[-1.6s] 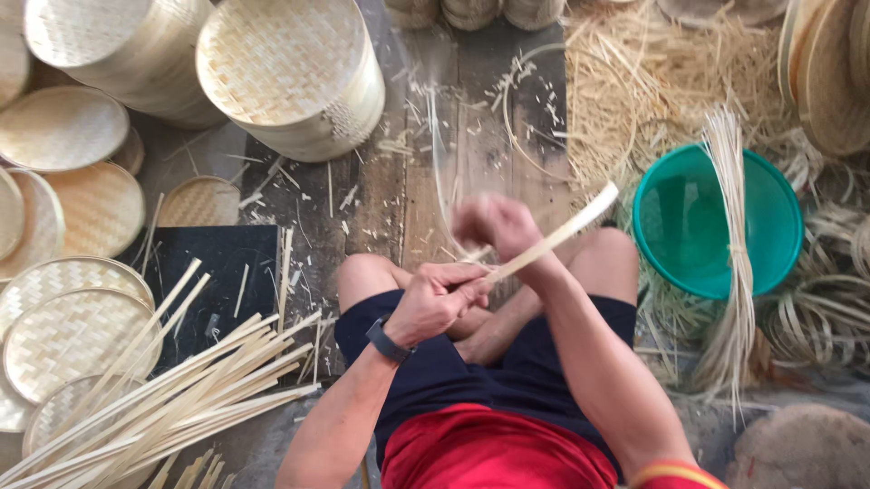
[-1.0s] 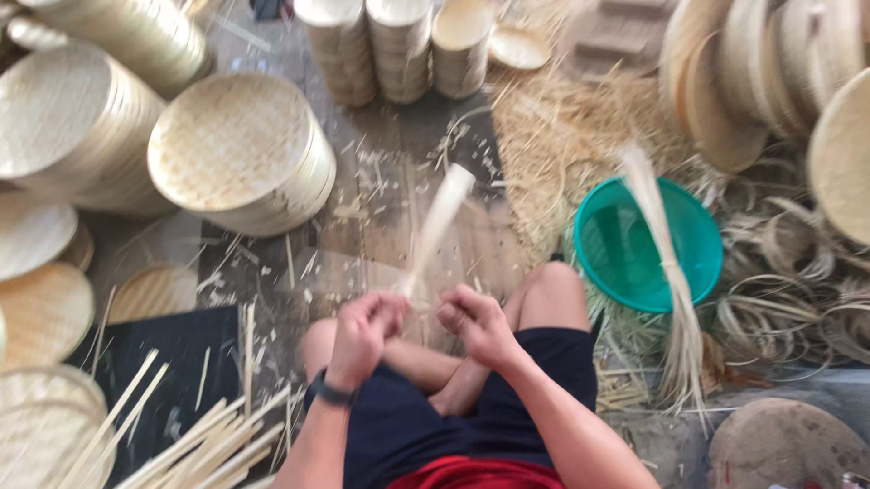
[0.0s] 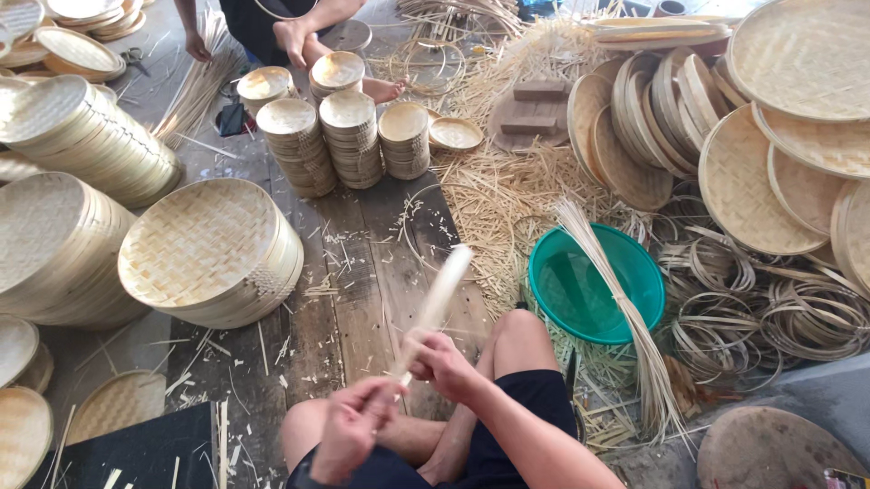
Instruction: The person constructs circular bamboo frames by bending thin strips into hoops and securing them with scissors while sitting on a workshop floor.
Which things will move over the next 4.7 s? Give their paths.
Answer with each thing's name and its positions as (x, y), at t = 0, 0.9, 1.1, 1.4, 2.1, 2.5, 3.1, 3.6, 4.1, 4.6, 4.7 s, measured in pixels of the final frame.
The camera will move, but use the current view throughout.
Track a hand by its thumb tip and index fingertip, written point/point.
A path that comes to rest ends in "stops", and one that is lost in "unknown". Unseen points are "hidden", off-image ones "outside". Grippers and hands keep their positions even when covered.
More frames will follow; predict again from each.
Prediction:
bamboo hoop: (435, 312) (423, 306) (477, 357) (367, 349) (364, 324) (435, 425) (323, 460) (308, 470) (280, 432) (311, 439) (309, 404)
thin bamboo binding strip: hidden hidden (348, 363) (286, 423) (354, 344) (346, 345) (332, 347) (324, 382) (379, 385) (430, 388) (425, 375)
left hand: (387, 394)/(401, 399) (384, 393)/(396, 397) (437, 420)/(445, 422) (388, 396)/(395, 380) (335, 428)/(323, 405) (361, 412)/(365, 410) (371, 386)/(377, 382) (376, 380)/(372, 398) (401, 394)/(413, 414) (437, 435)/(436, 464) (425, 426)/(427, 460)
right hand: (401, 357)/(402, 366) (403, 368)/(403, 375) (387, 365)/(391, 375) (392, 395)/(387, 380) (319, 406)/(317, 407) (362, 405)/(361, 398) (370, 382)/(377, 378) (377, 401)/(384, 396) (381, 380)/(383, 396) (414, 328)/(412, 340) (419, 324)/(417, 336)

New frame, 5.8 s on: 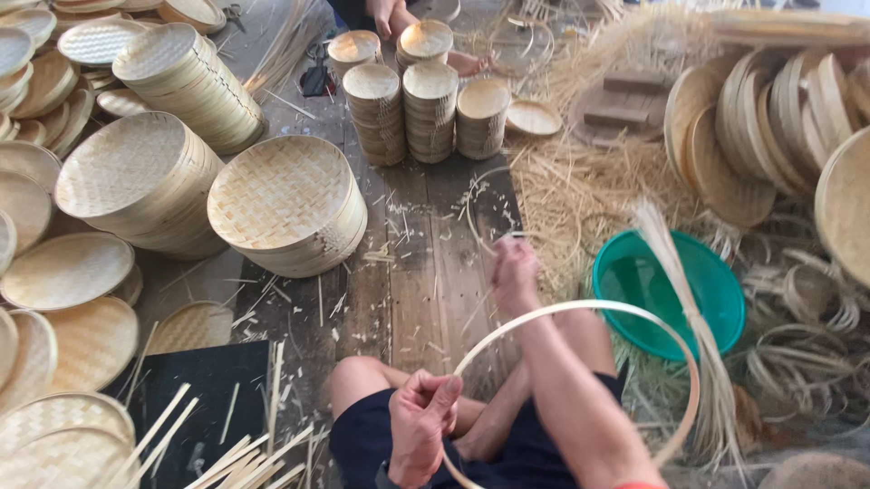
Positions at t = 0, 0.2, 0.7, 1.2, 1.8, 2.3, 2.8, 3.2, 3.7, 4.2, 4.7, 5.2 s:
bamboo hoop: (568, 401) (544, 387) (536, 396) (531, 409) (506, 393) (471, 299) (459, 324) (531, 231) stops
bamboo strip bent into a hoop: hidden hidden hidden hidden hidden hidden hidden hidden hidden hidden (499, 360) (448, 427)
thin bamboo binding strip: hidden hidden (493, 259) (495, 272) (541, 282) (554, 304) (566, 325) (575, 341) (559, 331) hidden hidden hidden
left hand: (448, 376)/(446, 384) (432, 363)/(439, 367) (422, 331)/(447, 355) (411, 312)/(427, 356) (395, 334)/(398, 363) (349, 312)/(370, 328) (343, 329)/(369, 334) (319, 402)/(310, 398) outside (289, 455)/(286, 447) (406, 424)/(398, 416) outside
right hand: (491, 247)/(488, 255) (472, 294)/(472, 294) (452, 344)/(466, 329) (443, 341)/(453, 338) (553, 279)/(560, 307) (586, 278)/(556, 282) (554, 310)/(545, 314) (564, 312)/(551, 318) (544, 335)/(535, 337) (522, 341)/(519, 343) (527, 336)/(523, 331) (489, 326)/(479, 318)

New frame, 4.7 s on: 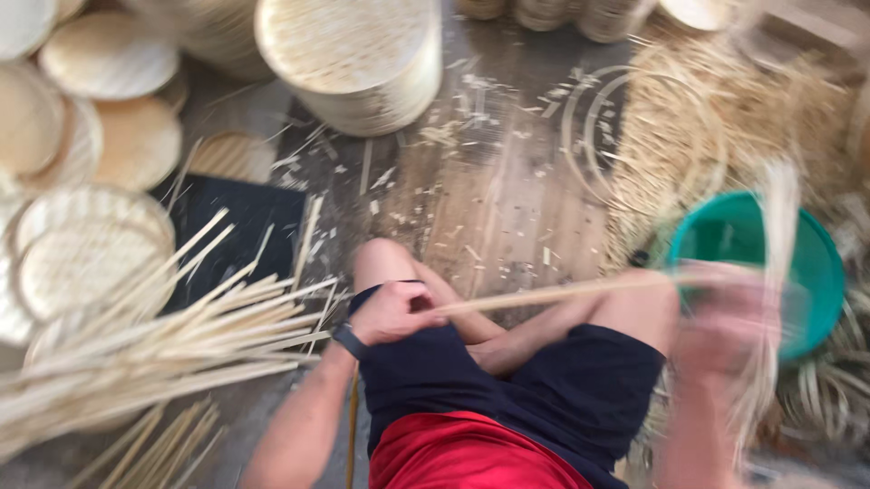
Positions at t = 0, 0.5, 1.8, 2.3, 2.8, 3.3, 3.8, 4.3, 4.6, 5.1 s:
bamboo strip bent into a hoop: (557, 292) (479, 329) (522, 323) (521, 325) (527, 321) (561, 252) (592, 212) (599, 270) (552, 259) (614, 275)
thin bamboo binding strip: hidden hidden (666, 284) (681, 290) (711, 288) (690, 270) (547, 271) (541, 283) (518, 238) (559, 313)
left hand: (441, 320)/(435, 309) (309, 339)/(300, 340) (541, 276)/(530, 287) (538, 288)/(530, 293) (536, 284)/(527, 304) (499, 225)/(512, 242) (529, 262)/(541, 273) (541, 299)/(550, 307) (536, 291)/(545, 284) (538, 298)/(545, 308)
right hand: (598, 275)/(597, 268) (558, 247)/(551, 234) (578, 305)/(542, 286) (583, 308)/(558, 293) (582, 303)/(595, 283) (675, 270)/(663, 256) (556, 277)/(559, 278) (550, 264)/(558, 266) (574, 291)/(587, 279) (599, 320)/(598, 339)

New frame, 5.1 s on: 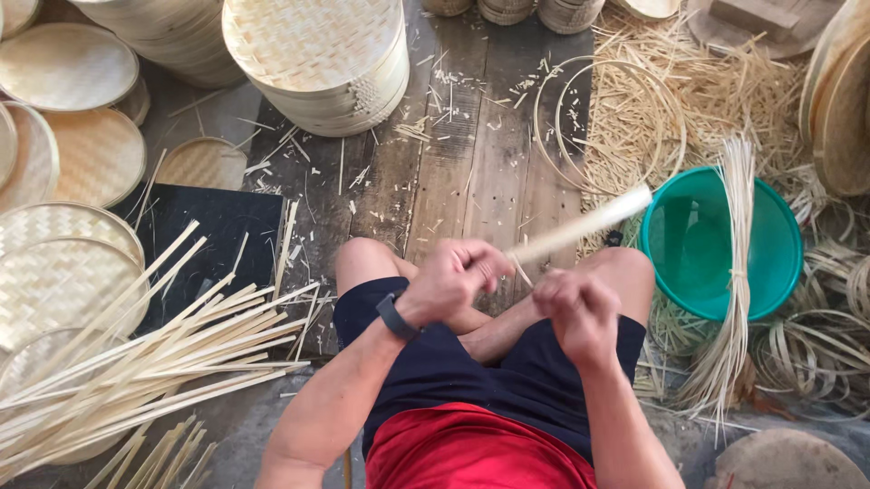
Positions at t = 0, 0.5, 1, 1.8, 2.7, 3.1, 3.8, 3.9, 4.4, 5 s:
bamboo strip bent into a hoop: (571, 231) (536, 236) (550, 208) (520, 190) (494, 336) (483, 388) (485, 390) (488, 390) (338, 240) (356, 259)
thin bamboo binding strip: (523, 274) (471, 252) (474, 252) (478, 252) hidden hidden hidden hidden (488, 250) (483, 255)
left hand: (502, 263)/(510, 272) (491, 276)/(504, 264) (487, 266)/(497, 271) (466, 256)/(471, 242) (418, 262)/(421, 255) (451, 258)/(451, 254) (459, 254)/(462, 251) (465, 258)/(467, 252) (467, 240)/(476, 242) (472, 231)/(479, 240)
right hand: (561, 275)/(563, 293) (494, 253)/(492, 256) (517, 266)/(513, 267) (495, 270)/(489, 265) (439, 251)/(437, 251) (457, 231)/(464, 232) (476, 238)/(473, 234) (475, 233)/(476, 229) (497, 247)/(490, 240) (486, 257)/(490, 256)

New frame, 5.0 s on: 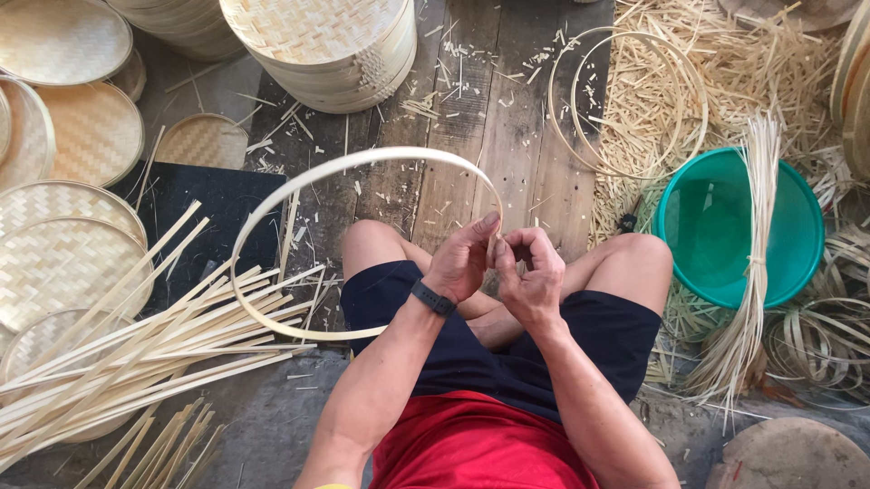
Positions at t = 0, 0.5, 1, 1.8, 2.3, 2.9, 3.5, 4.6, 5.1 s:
bamboo strip bent into a hoop: (367, 242) (373, 252) (363, 242) (389, 132) (481, 167) (484, 167) (475, 204) (426, 204) (545, 285)
metal scissors: hidden hidden hidden hidden (598, 308) (640, 352) (519, 293) (517, 213) (515, 222)
thin bamboo binding strip: (499, 242) hidden hidden (701, 390) (625, 376) (684, 269) (445, 219) (462, 252) (462, 252)
left hand: (488, 215)/(494, 224) (496, 230)/(498, 245) (497, 271)/(504, 299) (435, 225)/(450, 229) (417, 180)/(420, 182) (468, 212)/(467, 199) (452, 220)/(453, 209) (316, 167)/(332, 162) (449, 197)/(463, 195)
right hand: (501, 243)/(506, 243) (496, 250)/(506, 247) (516, 291)/(507, 284) (627, 288)/(627, 290) (570, 317)/(593, 330) (598, 373)/(607, 360) (508, 327)/(531, 305) (508, 227)/(516, 232) (516, 227)/(529, 171)

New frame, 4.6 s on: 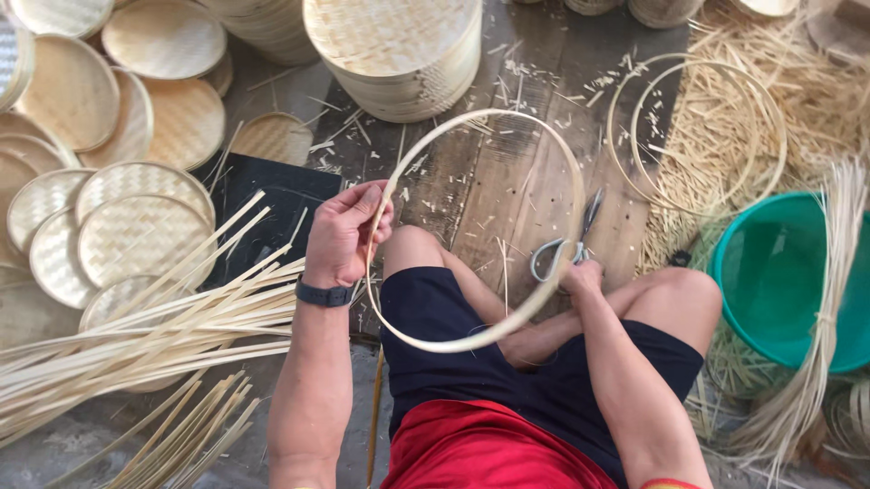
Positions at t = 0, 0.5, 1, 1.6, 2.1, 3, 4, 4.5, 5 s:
bamboo strip bent into a hoop: (474, 231) (590, 329) (591, 346) (566, 301) (544, 305) (706, 128) stops
long flat bamboo strip: hidden hidden hidden hidden hidden hidden (543, 264) (616, 318) (540, 324)
left hand: (374, 191)/(390, 187) (498, 230)/(512, 230) (506, 204)/(510, 266) (468, 214)/(471, 245) (455, 215)/(464, 237) (288, 364)/(289, 348) (462, 299)/(463, 276) (319, 302)/(318, 300) (261, 198)/(263, 180)
right hand: (557, 257)/(566, 263) (563, 272)/(582, 219) (518, 255)/(542, 251) (680, 222)/(657, 236) (675, 270)/(664, 267) (696, 269)/(693, 266) (622, 257)/(619, 248) unknown

